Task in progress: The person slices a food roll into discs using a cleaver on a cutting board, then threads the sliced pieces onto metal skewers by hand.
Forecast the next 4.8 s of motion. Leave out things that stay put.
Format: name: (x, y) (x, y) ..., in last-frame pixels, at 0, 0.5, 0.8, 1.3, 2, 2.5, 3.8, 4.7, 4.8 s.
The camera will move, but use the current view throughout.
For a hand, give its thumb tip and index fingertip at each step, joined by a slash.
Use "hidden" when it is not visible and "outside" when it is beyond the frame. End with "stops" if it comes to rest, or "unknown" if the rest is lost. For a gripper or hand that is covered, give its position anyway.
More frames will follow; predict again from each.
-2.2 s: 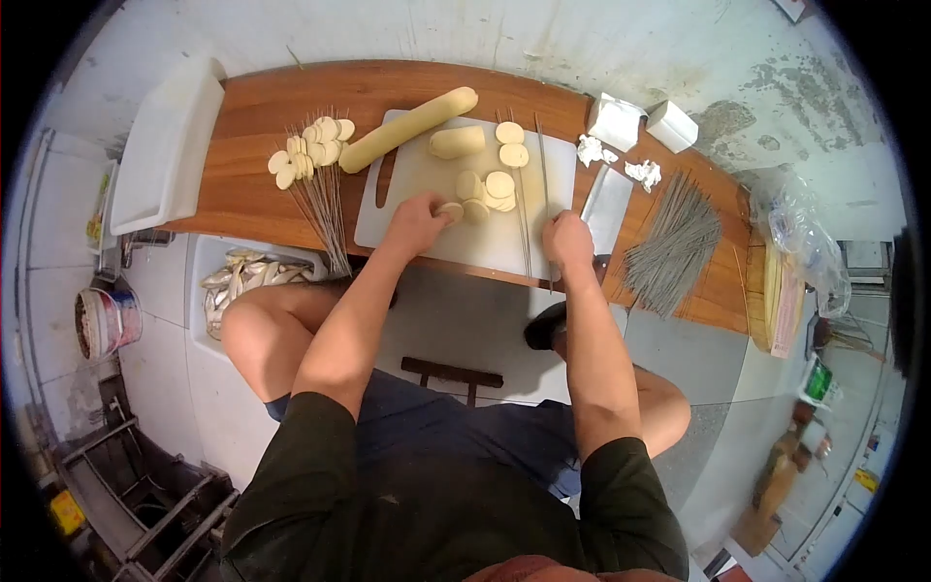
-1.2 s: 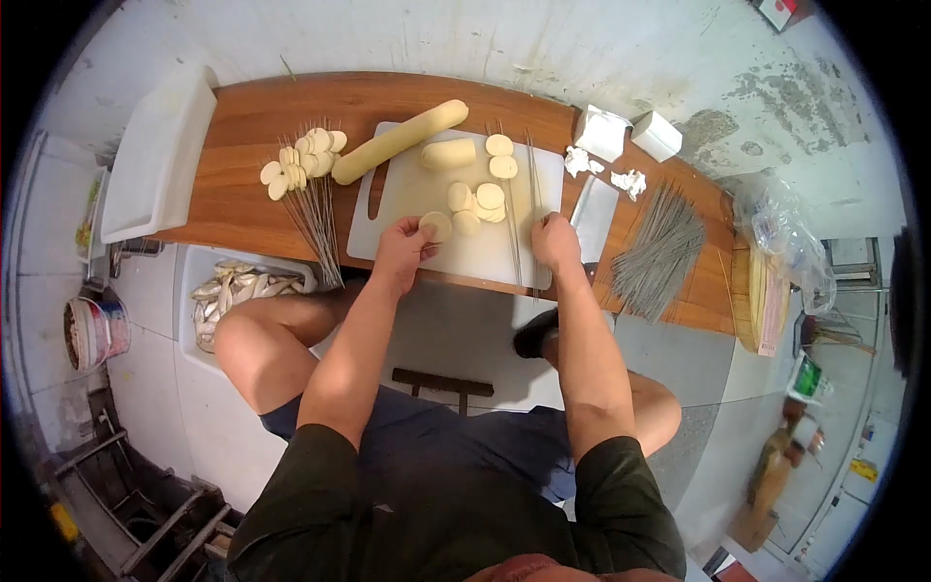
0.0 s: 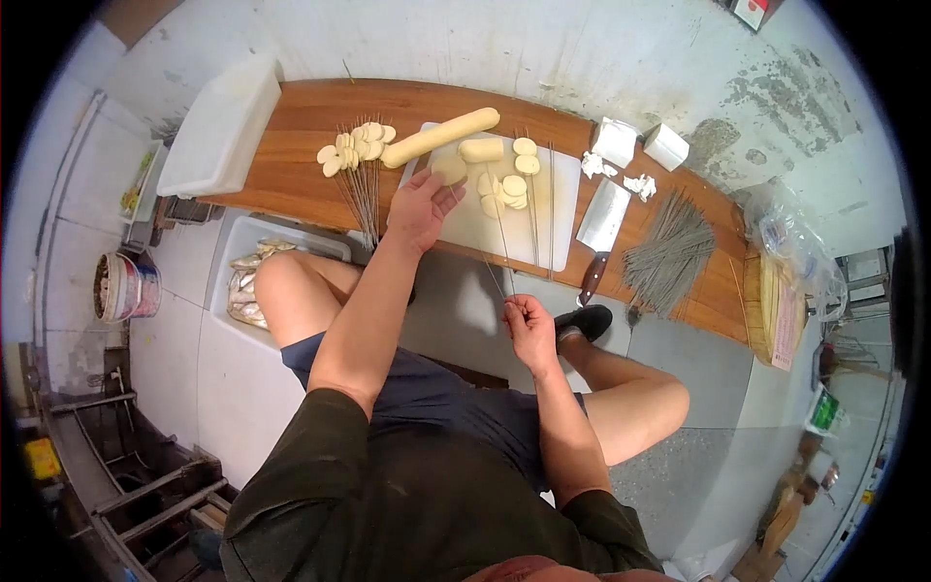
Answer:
round yellow food slice: (448, 169) (456, 166) (459, 167) (465, 174) (467, 183) (470, 191) (542, 217) (515, 227) (503, 231)
round yellow food slice: (492, 207) (492, 207) (492, 207) (492, 207) (492, 207) (492, 207) (492, 207) (481, 187) (478, 180)
pair of thin metal skewers: (496, 265) (499, 265) (498, 266) (497, 266) (495, 267) (496, 267) (541, 254) (518, 260) (510, 263)
left hand: (439, 174)/(446, 165) (449, 171)/(454, 165) (451, 172)/(457, 165) (455, 175)/(462, 172) (453, 175)/(464, 175) (458, 181)/(468, 182) (483, 201)/(480, 202) (472, 187)/(477, 184) (467, 181)/(473, 177)
right hand: (509, 306)/(505, 305) (510, 306)/(506, 307) (508, 306)/(505, 308) (507, 305)/(502, 307) (504, 304)/(498, 306) (502, 303)/(497, 305) (539, 282)/(530, 284) (524, 293)/(516, 294) (517, 298)/(509, 299)

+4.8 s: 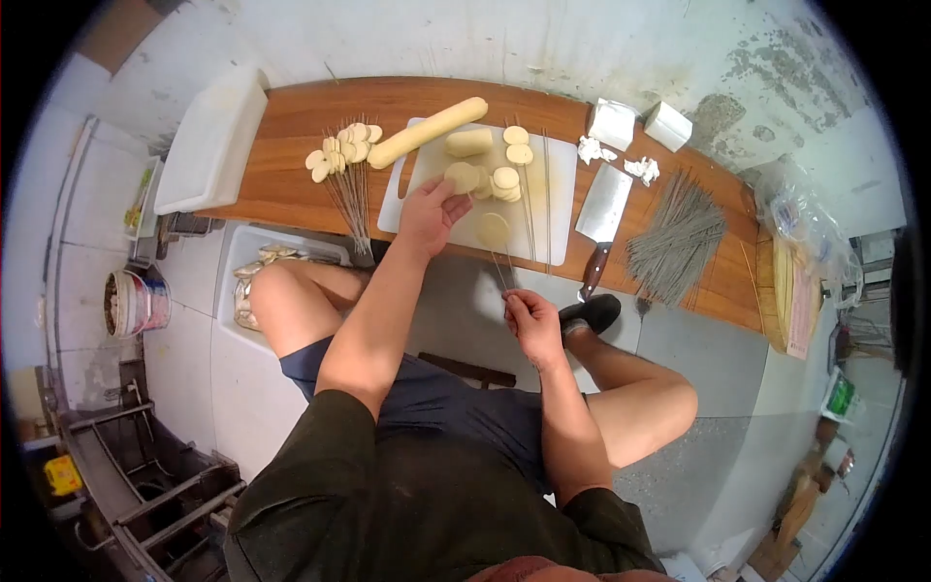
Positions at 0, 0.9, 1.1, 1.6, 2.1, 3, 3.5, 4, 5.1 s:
round yellow food slice: (461, 178) (450, 164) (454, 165) (463, 172) (467, 179) (471, 192) (484, 196) stops
left hand: (450, 180)/(457, 174) (443, 170)/(448, 161) (447, 172)/(452, 163) (454, 174)/(461, 169) (454, 174)/(465, 175) (458, 180)/(469, 182) (480, 200)/(486, 191) (496, 220)/(502, 208) (487, 208)/(504, 209)

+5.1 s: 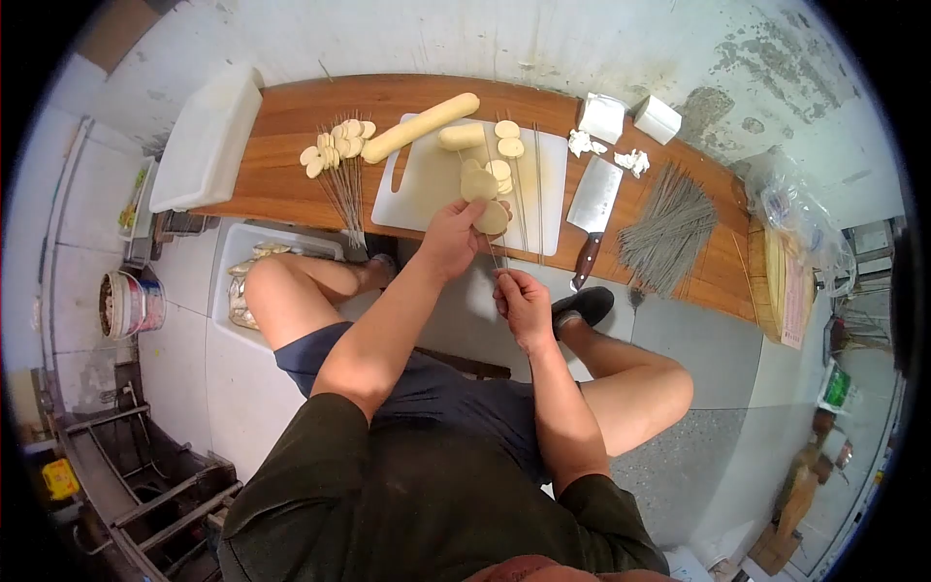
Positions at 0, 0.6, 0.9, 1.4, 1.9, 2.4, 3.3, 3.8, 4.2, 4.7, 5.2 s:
round yellow food slice: (492, 218) (438, 164) (424, 153) (418, 151) (417, 151) (422, 152) (431, 160) (442, 166) (441, 166) (445, 171) (445, 172)
round yellow food slice: (479, 188) (421, 135) (405, 126) (399, 125) (400, 126) (404, 125) (413, 131) (424, 135) stops
pair of thin metal skewers: (499, 252) (476, 236) (468, 233) (465, 234) (465, 235) (466, 236) (469, 238) (473, 241) stops
left hand: (479, 196)/(496, 198) (436, 151)/(442, 141) (424, 143)/(428, 132) (418, 142)/(423, 131) (419, 143)/(424, 132) (425, 143)/(428, 133) (431, 144)/(437, 137) (443, 151)/(445, 138) (439, 149)/(440, 133) (443, 154)/(449, 144) (436, 141)/(449, 130)

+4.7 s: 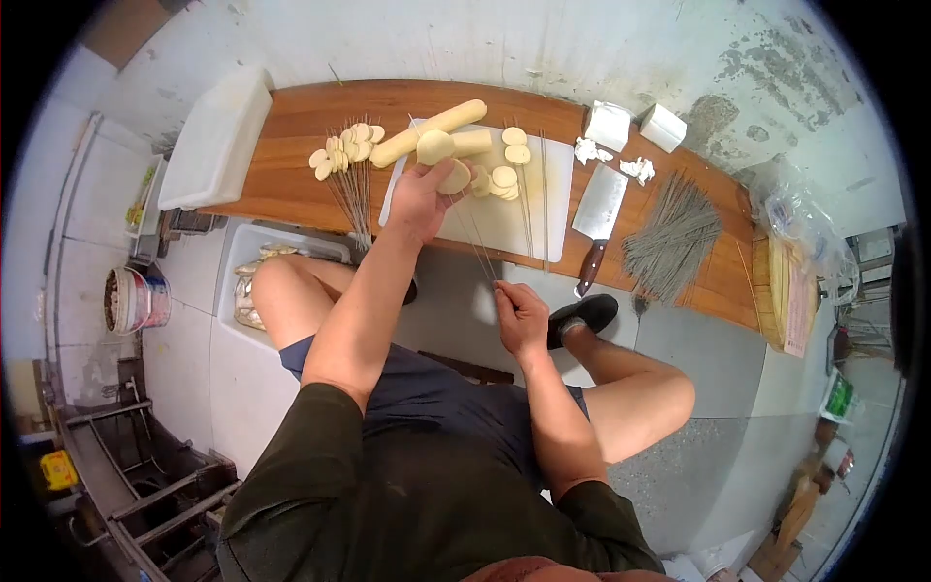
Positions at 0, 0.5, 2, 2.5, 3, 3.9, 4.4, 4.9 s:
round yellow food slice: (452, 176) (452, 177) (459, 193) (461, 196) (463, 198) (476, 216) (483, 232) (525, 175)
round yellow food slice: (435, 147) (435, 146) (444, 163) (448, 165) (450, 169) (469, 189) (477, 205) (521, 153)
pair of thin metal skewers: (482, 247) (482, 246) (481, 246) (483, 247) (483, 246) (488, 248) (488, 259) (533, 209)
left hand: (451, 159)/(456, 149) (444, 146)/(457, 136) (449, 162)/(456, 158) (451, 158)/(459, 156) (442, 152)/(454, 150) (465, 171)/(477, 175) (474, 186)/(485, 193) (454, 166)/(459, 171)
right hand: (501, 291)/(499, 284) (502, 289)/(500, 282) (501, 287)/(501, 282) (504, 289)/(502, 281) (503, 287)/(502, 281) (502, 285)/(500, 279) (498, 284)/(496, 278) (533, 235)/(529, 244)

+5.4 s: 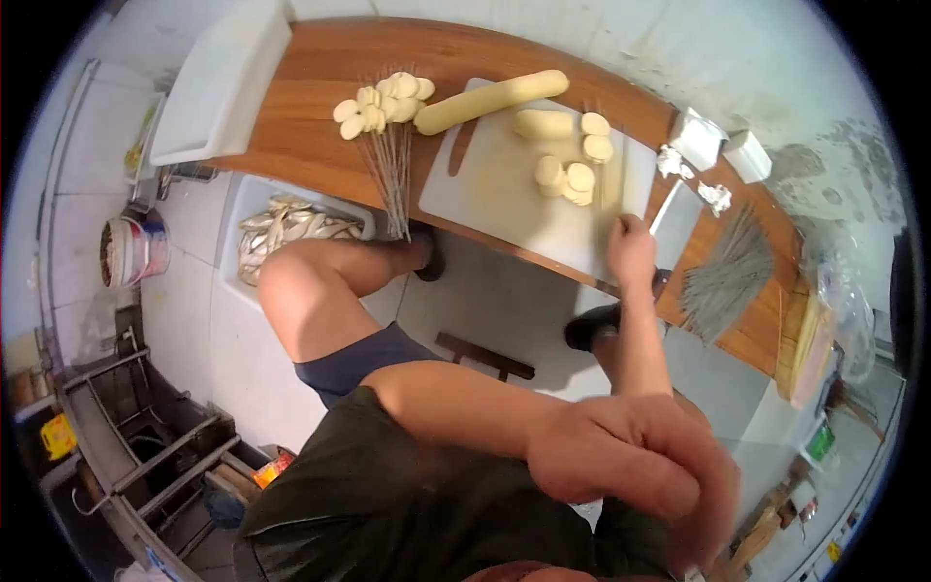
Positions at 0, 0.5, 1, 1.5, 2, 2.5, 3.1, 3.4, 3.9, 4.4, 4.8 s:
round yellow food slice: (548, 172) (548, 172) (548, 172) (544, 175) (541, 179) (528, 190) (519, 176) (516, 174) (526, 171) stops
pair of thin metal skewers: (623, 207) (623, 207) (623, 207) (622, 208) (616, 231) (552, 270) (562, 274) (560, 273) (559, 271) (553, 276) (550, 279)
left hand: (681, 506)/(683, 549) (652, 525)/(674, 556) (535, 178)/(536, 154) (551, 189)/(545, 158) (542, 186)/(529, 169) (520, 189)/(523, 189) (507, 178)/(511, 171) (519, 187)/(516, 169) (514, 175)/(522, 165) (518, 180)/(526, 170) unknown
right hand: (618, 220)/(621, 220) (618, 225)/(622, 233) (626, 229)/(627, 231) (630, 240)/(626, 239) (617, 271)/(615, 274) (566, 323)/(566, 325) (571, 336)/(566, 332) (566, 337)/(562, 333) (564, 337)/(561, 331) (559, 336)/(555, 334) (559, 336)/(554, 336)

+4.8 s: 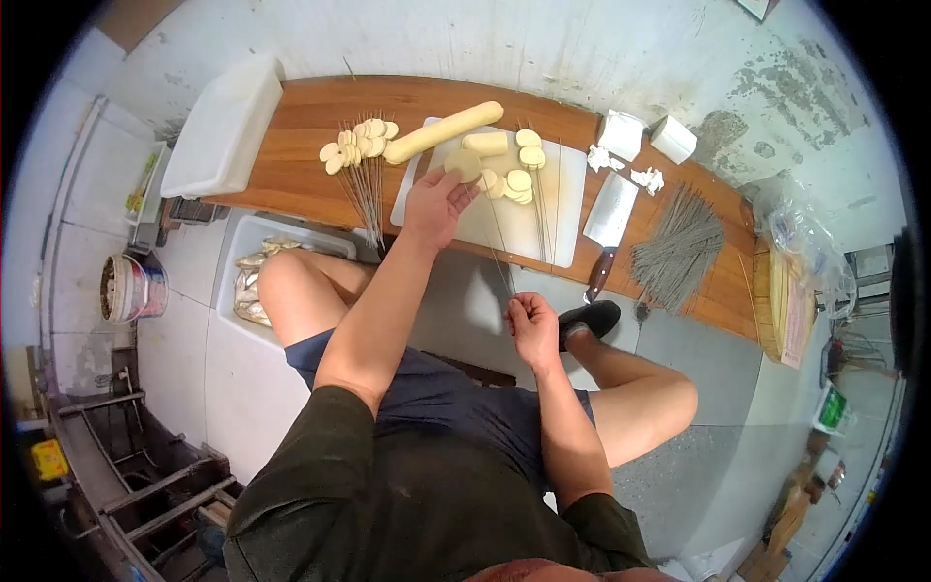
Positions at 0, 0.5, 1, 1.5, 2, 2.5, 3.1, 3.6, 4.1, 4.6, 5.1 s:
round yellow food slice: (465, 166) (467, 167) (475, 176) (481, 183) (486, 185) (489, 187) (496, 198) (513, 221) (545, 219) (523, 218) (503, 232)
round yellow food slice: (492, 178) (492, 178) (492, 178) (492, 178) (492, 178) (492, 178) (492, 178) (492, 178) (487, 178) (473, 175) (471, 168)
pair of thin metal skewers: (502, 262) (504, 263) (506, 264) (507, 264) (508, 264) (511, 262) (512, 262) (519, 258) (548, 250) (530, 252) (515, 267)
right hand: (513, 302)/(509, 304) (513, 303)/(508, 305) (512, 301)/(507, 303) (512, 299)/(506, 303) (513, 298)/(506, 301) (516, 297)/(510, 299) (516, 294)/(510, 297) (521, 285)/(516, 287) (547, 279)/(541, 282) (534, 281)/(530, 282) (522, 295)/(518, 298)

